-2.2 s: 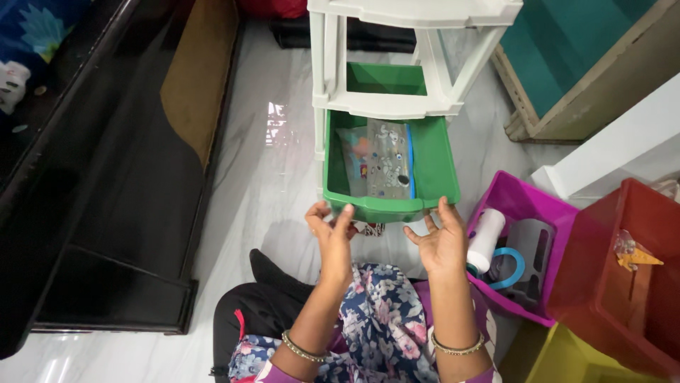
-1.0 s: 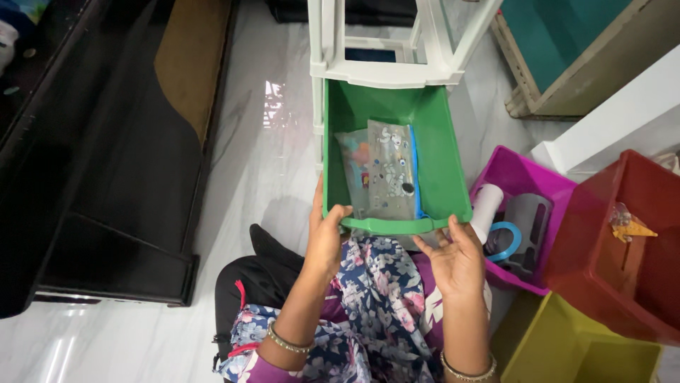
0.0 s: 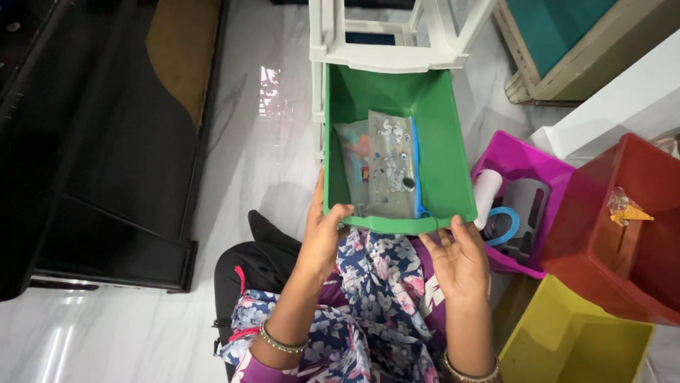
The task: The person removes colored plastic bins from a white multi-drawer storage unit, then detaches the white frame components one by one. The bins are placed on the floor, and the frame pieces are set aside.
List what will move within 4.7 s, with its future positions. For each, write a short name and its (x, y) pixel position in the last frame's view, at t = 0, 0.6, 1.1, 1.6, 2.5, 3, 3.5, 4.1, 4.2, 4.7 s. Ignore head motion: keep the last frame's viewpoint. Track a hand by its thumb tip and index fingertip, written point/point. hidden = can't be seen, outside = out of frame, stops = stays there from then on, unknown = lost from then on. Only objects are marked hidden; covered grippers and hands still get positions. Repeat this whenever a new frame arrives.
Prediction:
green plastic bin: (396, 149) (417, 178) (481, 222) (601, 337) outside outside outside (564, 294) stops
left hand: (348, 209)/(327, 165) (377, 255)/(350, 210) (441, 323)/(408, 255) outside outside outside outside (363, 198)/(364, 198) (349, 188)/(350, 189) (353, 145)/(349, 138)
right hand: (457, 220)/(456, 207) (495, 263)/(490, 246) (570, 328)/(565, 303) outside outside outside unknown

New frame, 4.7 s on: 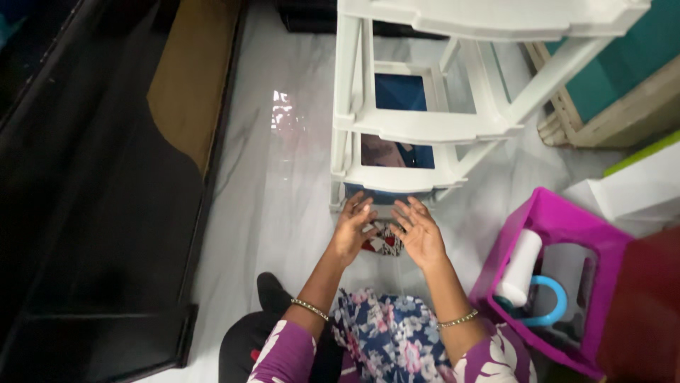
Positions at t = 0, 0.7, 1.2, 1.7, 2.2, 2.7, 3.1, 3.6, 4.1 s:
blue plastic bin: (395, 149) (395, 156) (395, 166) (393, 184) (390, 195) (390, 195) (390, 195) (381, 191) (383, 206)
left hand: (366, 207)/(362, 194) (370, 207)/(368, 204) (370, 222)/(368, 218) (367, 232)/(364, 229) (374, 299)/(357, 300) (359, 306)/(352, 306) (364, 266)/(363, 264) (368, 232)/(366, 235) (359, 249)/(348, 251)
right hand: (416, 213)/(411, 201) (415, 200)/(403, 201) (414, 216)/(404, 219) (413, 229)/(405, 230) (387, 267)/(383, 264) (363, 306)/(373, 314) (399, 263)/(396, 261) (424, 231)/(415, 232) (423, 246)/(419, 244)

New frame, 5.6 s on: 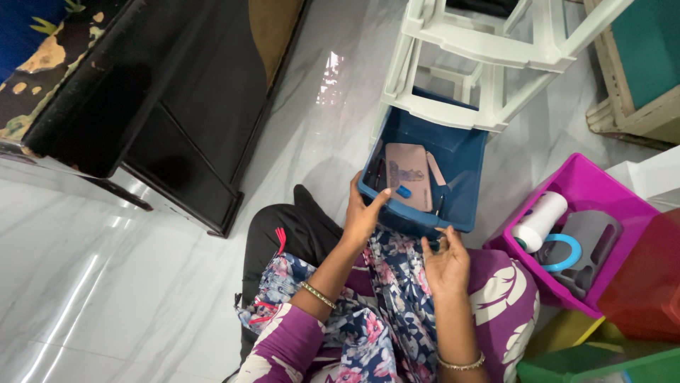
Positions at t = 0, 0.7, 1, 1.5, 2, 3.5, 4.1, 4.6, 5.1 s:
blue plastic bin: (427, 170) (436, 177) (435, 179) (398, 213) (317, 188) (285, 116) (284, 119) stops
left hand: (388, 190)/(364, 171) (402, 214)/(373, 194) (399, 197)/(367, 178) (364, 208)/(335, 194) (295, 195)/(252, 176) (242, 145)/(233, 133) (244, 150)/(238, 154) (251, 147)/(223, 158) (383, 191)/(383, 164)
right hand: (453, 230)/(452, 227) (471, 240)/(473, 233) (456, 238)/(453, 237) (432, 260)/(459, 243) (374, 239)/(393, 216) (305, 187)/(311, 159) (299, 200)/(304, 173) (311, 198)/(317, 175) (393, 185)/(402, 172)

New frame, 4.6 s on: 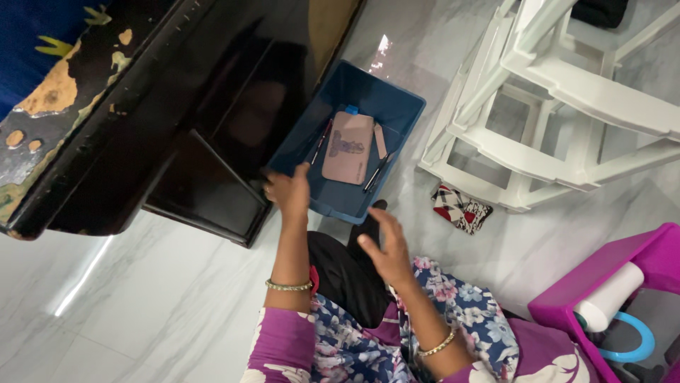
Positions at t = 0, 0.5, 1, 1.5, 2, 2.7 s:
red, black and white patterned cloth: (461, 207) (461, 213) (453, 211) (426, 224) (417, 246) (403, 259)
left hand: (306, 165)/(274, 170) (447, 243)/(452, 211) (429, 247)/(441, 212) (423, 250)/(435, 220) (426, 269)/(421, 257) (404, 284)/(393, 267)
right hand: (362, 236)/(373, 210) (451, 226)/(463, 213) (448, 232)/(461, 209) (435, 245)/(433, 231) (416, 273)/(419, 266) (397, 276)/(403, 272)

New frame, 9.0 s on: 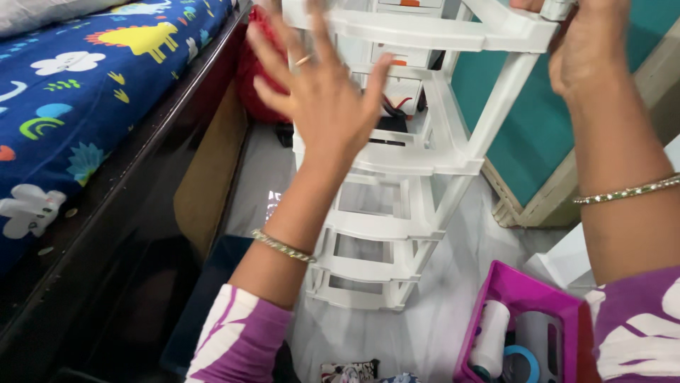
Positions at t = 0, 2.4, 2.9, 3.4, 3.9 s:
white plastic drawer frame: (393, 162) (378, 145) (352, 160) (344, 163) (353, 164)
left hand: (389, 57)/(314, 1) (282, 35)/outside (522, 89)/outside (506, 84)/outside (515, 77)/(481, 39)
right hand: outside outside/(565, 2) (516, 14)/(548, 59) (526, 15)/(534, 28) (530, 6)/(538, 23)

